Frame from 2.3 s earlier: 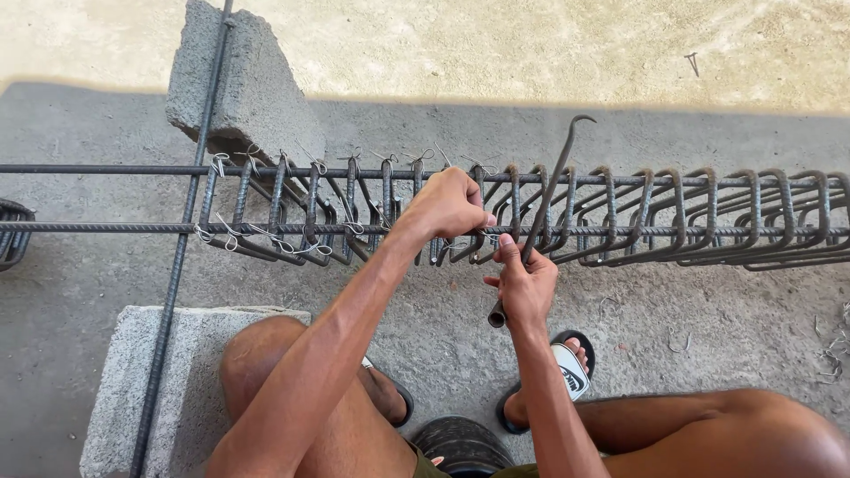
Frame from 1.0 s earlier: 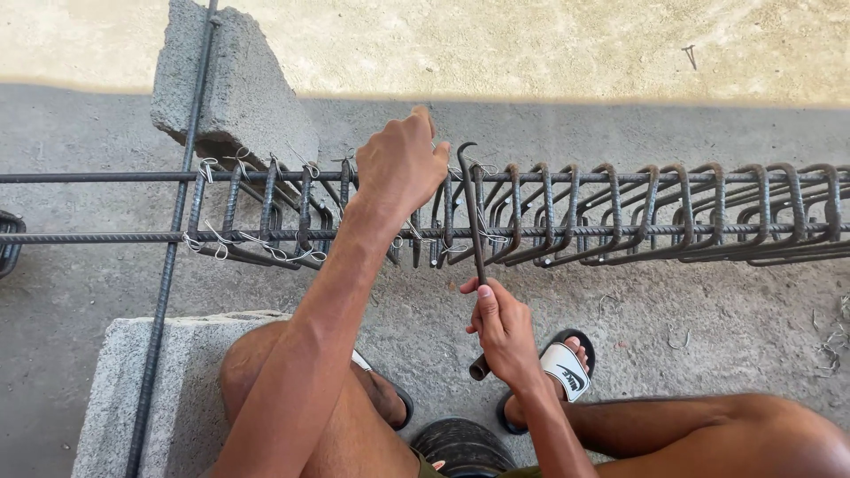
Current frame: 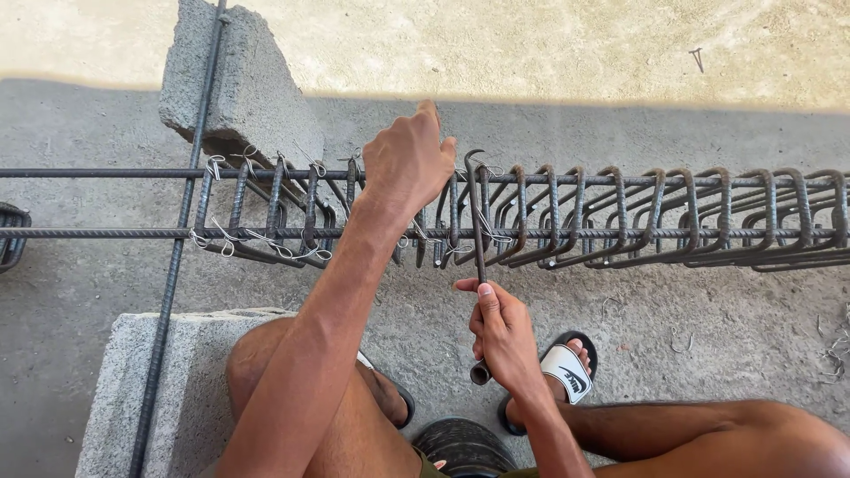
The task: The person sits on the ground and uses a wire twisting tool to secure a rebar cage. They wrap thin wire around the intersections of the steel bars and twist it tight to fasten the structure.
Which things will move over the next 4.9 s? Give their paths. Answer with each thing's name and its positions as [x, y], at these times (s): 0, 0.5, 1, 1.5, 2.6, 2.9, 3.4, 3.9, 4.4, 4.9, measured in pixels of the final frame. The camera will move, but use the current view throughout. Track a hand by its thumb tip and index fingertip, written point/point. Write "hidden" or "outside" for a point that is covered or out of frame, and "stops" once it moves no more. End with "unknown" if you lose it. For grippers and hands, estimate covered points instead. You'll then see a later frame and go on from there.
T-handled steel wire twisting hook: [479, 259] [478, 257] [480, 259] [494, 264] [524, 259] [506, 265] [517, 265] [673, 249] [664, 209] [689, 256]
left hand: [447, 145]/[431, 134] [449, 144]/[435, 135] [443, 144]/[427, 133] [441, 140]/[426, 121] [476, 221]/[459, 214] [477, 220]/[462, 207] [489, 216]/[467, 206] [502, 213]/[481, 205] [572, 346]/[556, 347] [586, 319]/[582, 326]
right hand: [490, 288]/[458, 291] [486, 287]/[457, 290] [487, 289]/[459, 290] [493, 298]/[467, 296] [527, 288]/[498, 284] [507, 293]/[479, 295] [519, 295]/[491, 296] [684, 294]/[649, 296] [682, 238]/[663, 252] [723, 308]/[704, 310]

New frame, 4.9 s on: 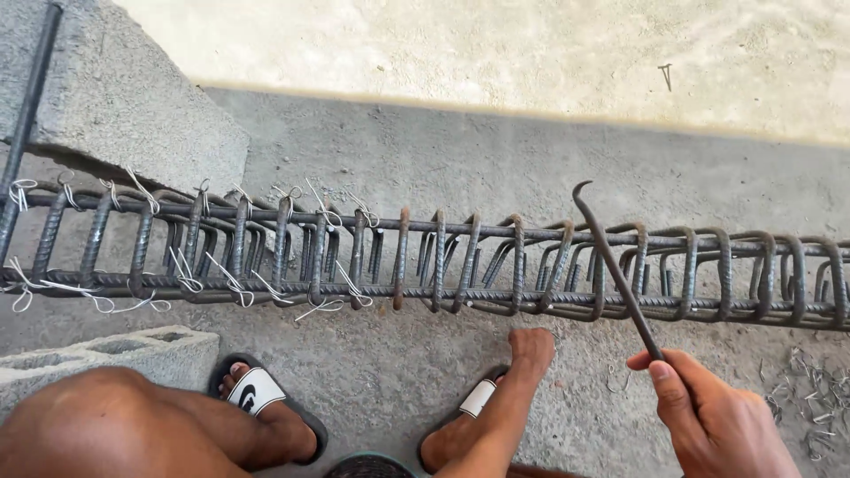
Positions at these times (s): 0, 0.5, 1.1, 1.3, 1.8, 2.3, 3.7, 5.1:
T-handled steel wire twisting hook: [632, 305] [604, 312] [615, 313] [602, 311] [561, 277] [528, 252] [521, 262] [521, 262]
thin folded tie wire: hidden hidden hidden hidden hidden hidden [443, 286] [432, 301]
left hand: [543, 341]/[538, 348] [551, 355]/[546, 346] [539, 351]/[542, 352] [536, 345]/[537, 348] [498, 368]/[497, 360] [465, 415]/[453, 421] [429, 264]/[398, 324] [435, 269]/[366, 317]
right hand: [662, 372]/[644, 369] [639, 368]/[624, 373] [655, 375]/[637, 380] [638, 363]/[627, 370] [579, 307]/[585, 302] [528, 286]/[545, 263] [472, 271]/[459, 325] [452, 300]/[458, 345]

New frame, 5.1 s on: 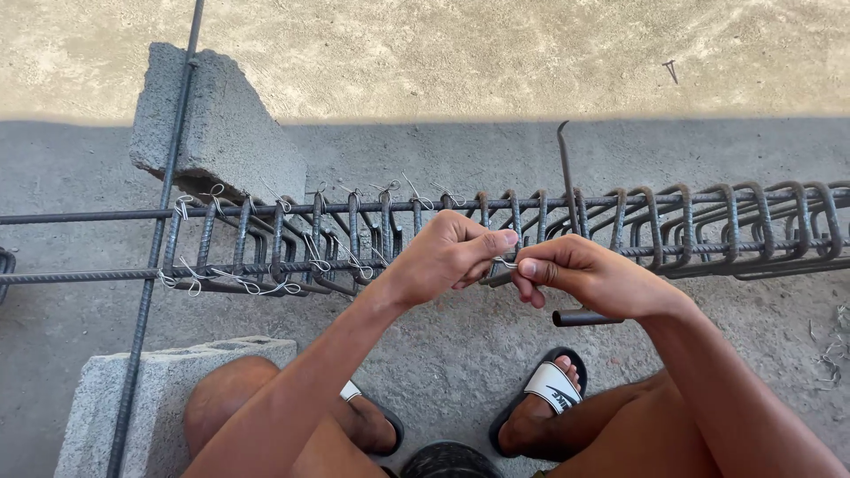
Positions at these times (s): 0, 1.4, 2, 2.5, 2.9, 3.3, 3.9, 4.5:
thin folded tie wire: [507, 263] [517, 269] [502, 258] [510, 241] [505, 239] [503, 264] [517, 264] [516, 254]
left hand: [511, 234]/[462, 275] [518, 243]/[493, 302] [494, 230]/[462, 285] [498, 219]/[461, 259] [492, 220]/[470, 268] [504, 241]/[462, 289] [517, 239]/[484, 287] [512, 228]/[471, 277]
right hand: [520, 264]/[528, 302] [520, 273]/[554, 311] [511, 264]/[517, 260] [522, 236]/[528, 230] [525, 225]/[532, 231] [520, 271]/[530, 296] [527, 266]/[550, 294] [521, 265]/[521, 263]

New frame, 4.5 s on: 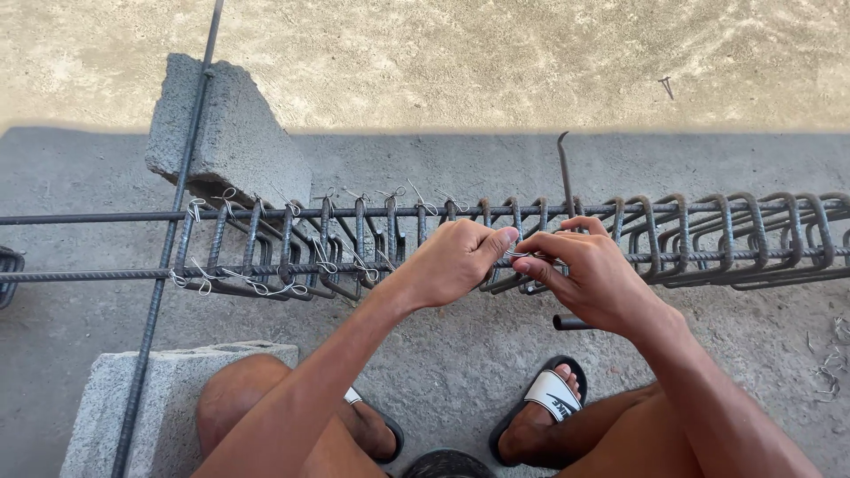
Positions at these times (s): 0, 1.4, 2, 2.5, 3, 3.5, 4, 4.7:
thin folded tie wire: [514, 254] [488, 267] [509, 240] [517, 240] [506, 273] [502, 296] [494, 277] [500, 251]
left hand: [509, 228]/[471, 275] [494, 240]/[454, 273] [499, 209]/[466, 251] [509, 219]/[501, 270] [529, 250]/[473, 292] [516, 294]/[457, 319] [501, 272]/[477, 311] [490, 217]/[482, 275]
right hand: [519, 264]/[519, 263] [502, 278]/[505, 282] [520, 260]/[519, 261] [530, 239]/[524, 283] [523, 264]/[548, 325] [505, 307]/[555, 334] [503, 278]/[535, 311] [510, 253]/[531, 266]

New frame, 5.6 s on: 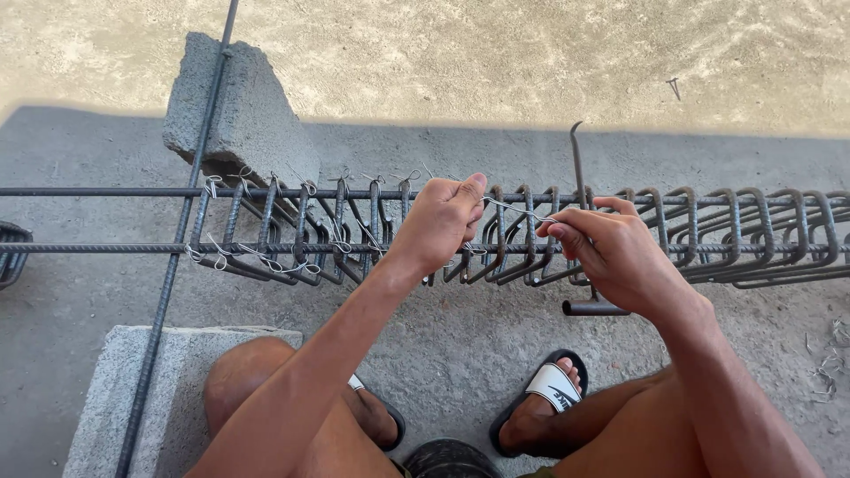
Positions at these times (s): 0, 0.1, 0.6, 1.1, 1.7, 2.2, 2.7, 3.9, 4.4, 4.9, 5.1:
thin folded tie wire: [515, 208] [523, 209] [564, 243] [549, 241] [532, 207] [520, 230] [521, 232] [513, 228] [531, 215] [541, 240] [535, 237]
left hand: [479, 177]/[469, 227] [488, 180]/[470, 225] [523, 218]/[505, 271] [530, 224]/[521, 274] [504, 190]/[496, 230] [512, 185]/[477, 240] [506, 168]/[479, 225] [500, 165]/[475, 228] [493, 173]/[492, 217] [464, 188]/[453, 205] [464, 203]/[458, 219]
right hand: [554, 226]/[550, 234] [565, 230]/[556, 237] [610, 263]/[612, 254] [573, 249]/[577, 250] [567, 221]/[565, 220] [543, 249]/[534, 246] [555, 254]/[537, 272] [547, 256]/[540, 251] [568, 255]/[568, 249] [579, 253]/[579, 257] [570, 250]/[567, 253]

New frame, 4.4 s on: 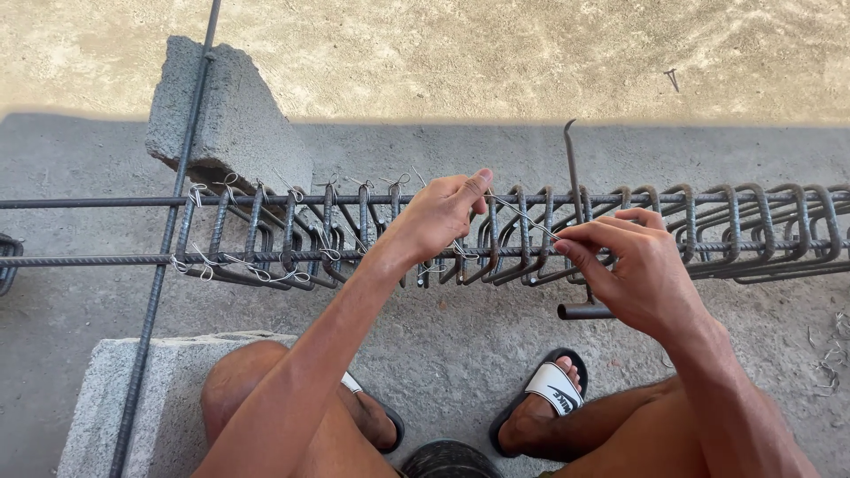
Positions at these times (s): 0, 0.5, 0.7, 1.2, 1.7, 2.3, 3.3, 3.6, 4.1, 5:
thin folded tie wire: [522, 214] [534, 238] [528, 235] [517, 240] [523, 234] [517, 223] [511, 221] [509, 215] [516, 216] [545, 200]
left hand: [482, 172]/[483, 217] [454, 188]/[444, 205] [454, 203]/[449, 219] [453, 197]/[441, 212] [462, 159]/[457, 171] [475, 205]/[475, 205] [469, 175]/[475, 183] [493, 191]/[479, 182] [516, 215]/[478, 184] [520, 213]/[478, 199]
right hand: [560, 254]/[561, 248] [573, 251]/[573, 255] [564, 248]/[562, 251] [550, 253]/[550, 255] [544, 238]/[541, 244] [532, 232]/[532, 240] [523, 227]/[527, 233] [524, 220]/[529, 224] [525, 210]/[529, 223] [559, 187]/[558, 190]

